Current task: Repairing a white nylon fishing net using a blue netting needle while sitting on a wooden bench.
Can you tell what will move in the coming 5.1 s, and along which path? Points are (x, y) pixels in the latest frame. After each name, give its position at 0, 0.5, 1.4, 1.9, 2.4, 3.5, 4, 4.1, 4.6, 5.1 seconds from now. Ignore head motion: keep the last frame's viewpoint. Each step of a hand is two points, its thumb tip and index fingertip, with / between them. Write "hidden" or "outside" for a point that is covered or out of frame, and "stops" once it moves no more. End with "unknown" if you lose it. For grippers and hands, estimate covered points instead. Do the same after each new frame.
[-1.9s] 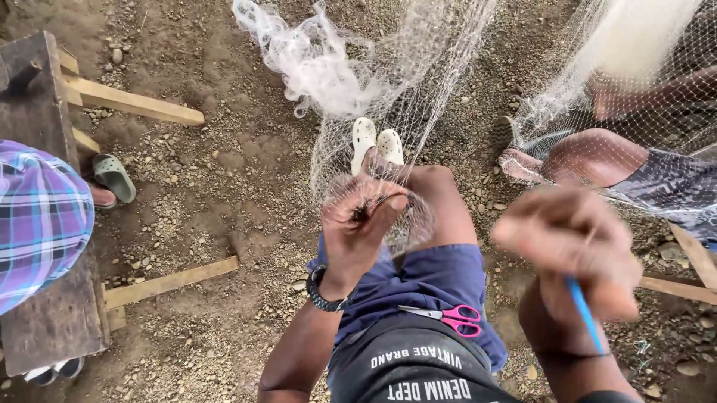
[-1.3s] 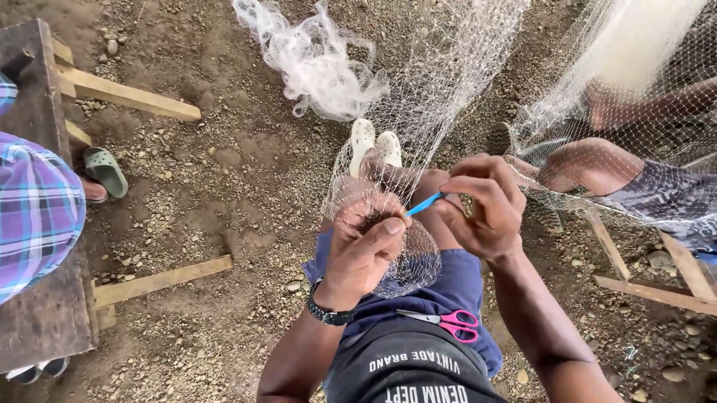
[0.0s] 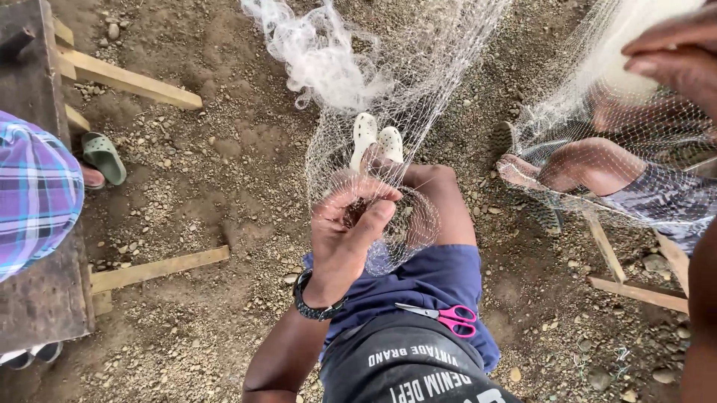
blue netting needle: hidden hidden (623, 81) (626, 269) (392, 294) (375, 190) (453, 334) (519, 324) (576, 349) (578, 376)
white nylon fishing net: (387, 140) (392, 133) (378, 126) (367, 122) (352, 129) (366, 139) (370, 134) (371, 138) (383, 134) (402, 137)
left hand: (386, 213)/(389, 198) (411, 206)/(406, 197) (379, 189)/(374, 181) (368, 206)/(371, 196) (352, 199)/(359, 186) (360, 188)/(365, 190) (361, 211)/(366, 199) (362, 217)/(364, 211) (379, 223)/(380, 209) (394, 223)/(396, 206)

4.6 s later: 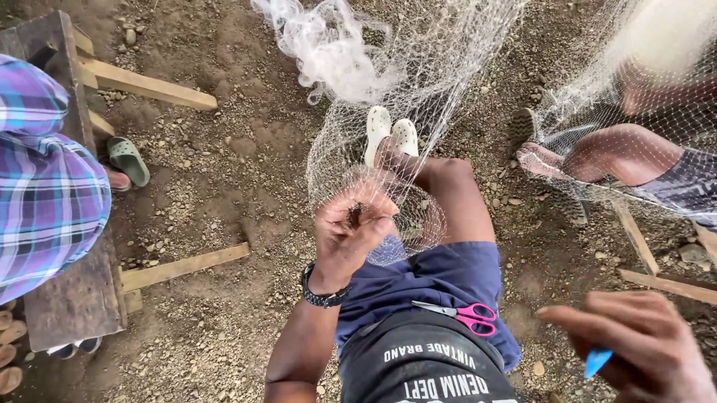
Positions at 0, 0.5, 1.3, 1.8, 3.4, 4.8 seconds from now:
blue netting needle: (598, 359) (601, 385) (475, 174) (427, 177) (390, 353) (582, 261)
white nylon fishing net: (390, 134) (410, 136) (399, 139) (398, 129) (407, 121) (380, 136)
left hand: (388, 226)/(389, 211) (403, 226)/(406, 208) (397, 227)/(394, 222) (393, 224)/(389, 218) (422, 215)/(416, 202) (377, 202)/(373, 234)
right hand: (594, 353)/(539, 309) (570, 356)/(540, 323) (497, 176)/(466, 156) (435, 170)/(436, 161) (430, 371)/(381, 321) (554, 247)/(547, 229)

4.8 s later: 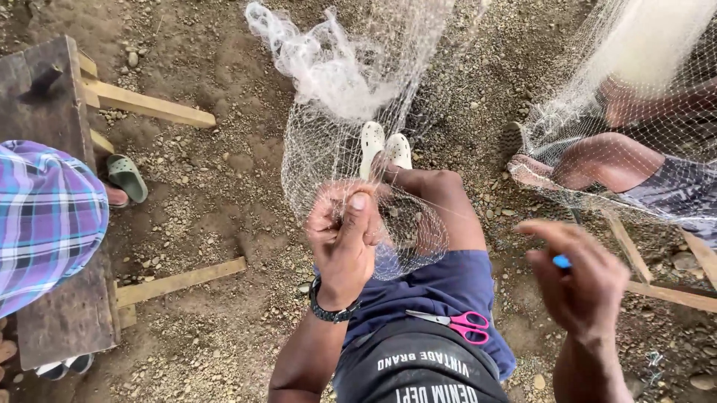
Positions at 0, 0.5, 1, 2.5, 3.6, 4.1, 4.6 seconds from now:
blue netting needle: (561, 262) (450, 335) (442, 324) (467, 179) (502, 324) (529, 269) (497, 322)
white nylon fishing net: (364, 146) (399, 149) (398, 149) (376, 154) (393, 146) (377, 142) (387, 141)
left hand: (363, 206)/(360, 238) (380, 217)/(390, 216) (384, 220)/(391, 207) (376, 218)/(376, 203) (395, 208)/(400, 204) (392, 213)/(385, 191) (392, 212)/(393, 193)
right hand: (535, 249)/(527, 232) (449, 315)/(419, 302) (428, 307)/(420, 293) (478, 161)/(481, 165) (623, 342)/(581, 295) (513, 274)/(510, 246) (487, 302)/(472, 283)

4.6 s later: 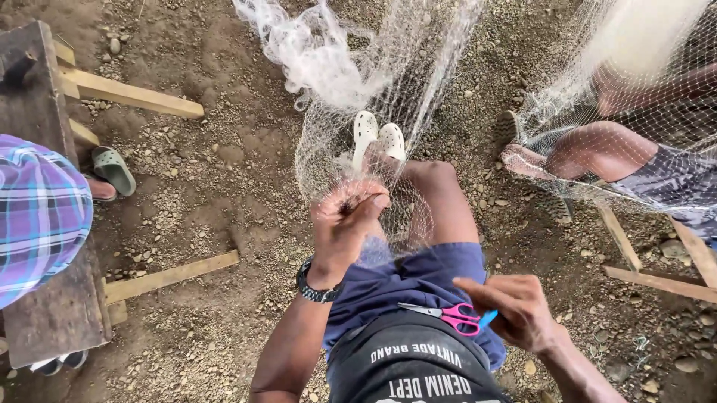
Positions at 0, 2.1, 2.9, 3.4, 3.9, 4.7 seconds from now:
blue netting needle: (487, 319) hidden (488, 255) (436, 239) (601, 213) (631, 106)
white nylon fishing net: (375, 134) (381, 154) (387, 137) (406, 152) (391, 149) (382, 150)
left hand: (380, 208)/(382, 188) (375, 233)/(380, 195) (387, 210)/(395, 203) (398, 224)/(411, 231) (386, 222)/(392, 189) (356, 219)/(379, 205)
right hand: (477, 298)/(462, 280) outside/(677, 223) (514, 266)/(459, 186) (443, 210)/(440, 195) (638, 208)/(592, 199) (531, 107)/(608, 93)

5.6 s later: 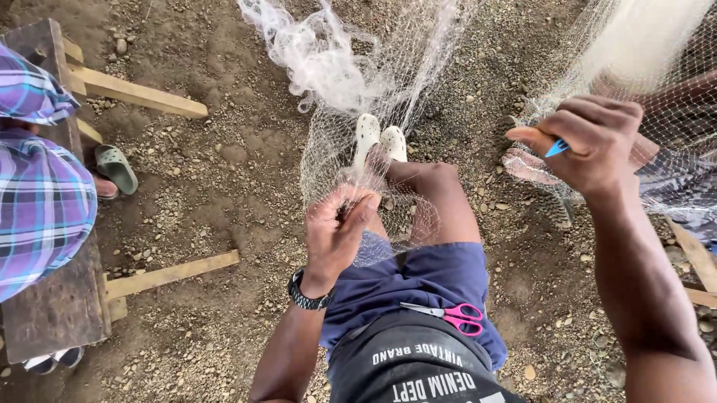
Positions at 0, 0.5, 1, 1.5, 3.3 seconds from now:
blue netting needle: (558, 148) (558, 222) (375, 363) (368, 188) (486, 322)
white nylon fishing net: (375, 140) (379, 139) (364, 135) (347, 145) (402, 138)
left hand: (368, 222)/(366, 226) (364, 218)/(368, 213) (361, 221)/(358, 203) (341, 205)/(344, 203) (391, 225)/(392, 214)
right hand: (504, 135)/(543, 147) (527, 228)/(507, 230) (392, 395)/(343, 323) (380, 185)/(377, 173) (469, 301)/(453, 280)

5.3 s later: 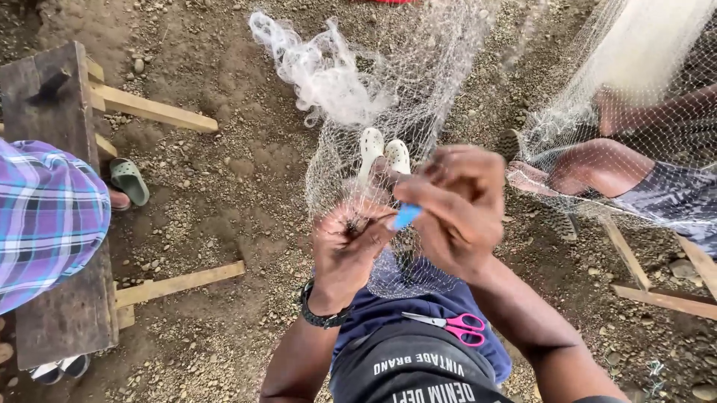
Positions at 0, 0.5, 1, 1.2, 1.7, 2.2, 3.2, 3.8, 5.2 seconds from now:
blue netting needle: (406, 215) (638, 247) (425, 321) (373, 304) (407, 211) (502, 209) (443, 305) (430, 286) (479, 288)
white nylon fishing net: (392, 151) (397, 150) (378, 133) (378, 132) (400, 154) (384, 143) (409, 146) (423, 152) (405, 150)
left hand: (396, 230)/(393, 217) (387, 238)/(385, 226) (391, 219)/(388, 201) (390, 204)/(381, 201) (377, 204)/(377, 230) (382, 208)/(389, 201) (384, 218)/(386, 203) (409, 211)/(418, 213) (364, 214)/(390, 200)
right hand: (415, 196)/(411, 195) outside/(700, 274) (447, 316)/(409, 297) (398, 300)/(369, 283) (409, 215)/(414, 206) (527, 219)/(494, 215) (429, 281)/(417, 274) (420, 272)/(410, 264) (460, 272)/(450, 257)

